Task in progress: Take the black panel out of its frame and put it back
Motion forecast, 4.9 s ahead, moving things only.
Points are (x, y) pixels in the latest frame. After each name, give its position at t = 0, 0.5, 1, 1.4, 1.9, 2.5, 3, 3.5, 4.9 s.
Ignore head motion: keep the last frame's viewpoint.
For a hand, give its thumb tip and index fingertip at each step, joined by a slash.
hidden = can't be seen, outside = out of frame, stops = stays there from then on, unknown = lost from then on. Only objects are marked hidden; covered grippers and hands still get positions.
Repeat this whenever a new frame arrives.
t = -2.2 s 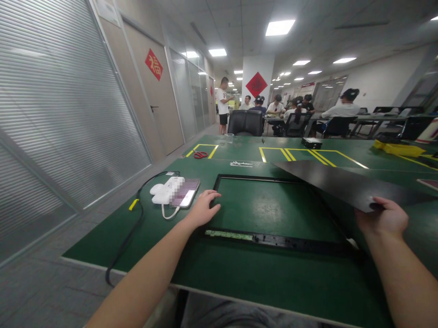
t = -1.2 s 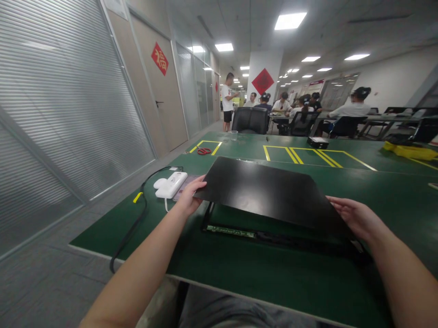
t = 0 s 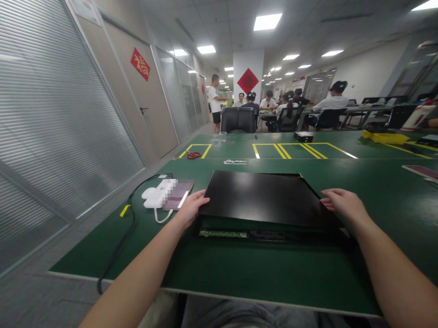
left hand: (212, 201)/(214, 192) (212, 199)/(212, 192) (213, 201)/(211, 193) (213, 207)/(212, 202) (213, 207)/(211, 202) (213, 208)/(211, 201) (214, 208)/(212, 201) (210, 206)/(211, 197) (209, 197)/(210, 192)

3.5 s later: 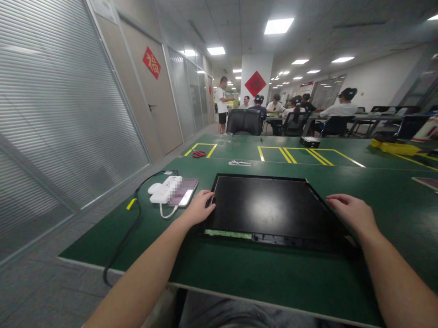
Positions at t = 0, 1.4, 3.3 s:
left hand: (214, 205)/(216, 197) (214, 197)/(215, 192) (218, 197)/(220, 185)
right hand: (330, 199)/(327, 201) (322, 206)/(322, 211) (321, 206)/(320, 209)

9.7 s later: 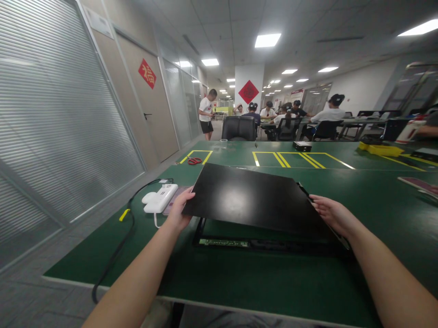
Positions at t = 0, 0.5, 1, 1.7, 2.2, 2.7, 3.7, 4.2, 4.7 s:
flat black panel: (252, 198) (248, 199) (252, 201) (251, 199) (251, 200) (253, 202) (260, 205) stops
left hand: (196, 194)/(202, 187) (196, 194)/(201, 186) (203, 199)/(207, 190) (201, 198)/(205, 189) (203, 198)/(206, 189) (204, 199)/(208, 191) (213, 205)/(216, 197) (212, 207)/(216, 199) (213, 210)/(216, 201)
right hand: (314, 203)/(309, 198) (318, 202)/(315, 200) (320, 200)/(317, 200) (318, 198)/(314, 199) (319, 198)/(315, 199) (325, 199)/(319, 200) (324, 200)/(320, 201) unknown

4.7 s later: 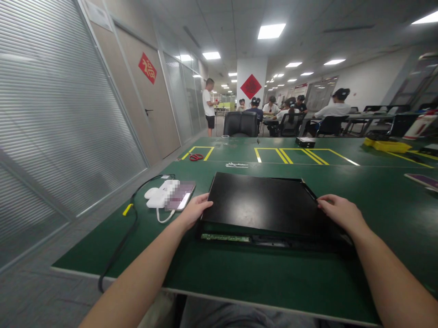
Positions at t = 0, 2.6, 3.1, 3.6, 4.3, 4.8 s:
left hand: (216, 205)/(219, 196) (213, 210)/(214, 198) (210, 211)/(214, 200) (206, 206)/(208, 197) (206, 204)/(211, 202) (210, 195)/(208, 189)

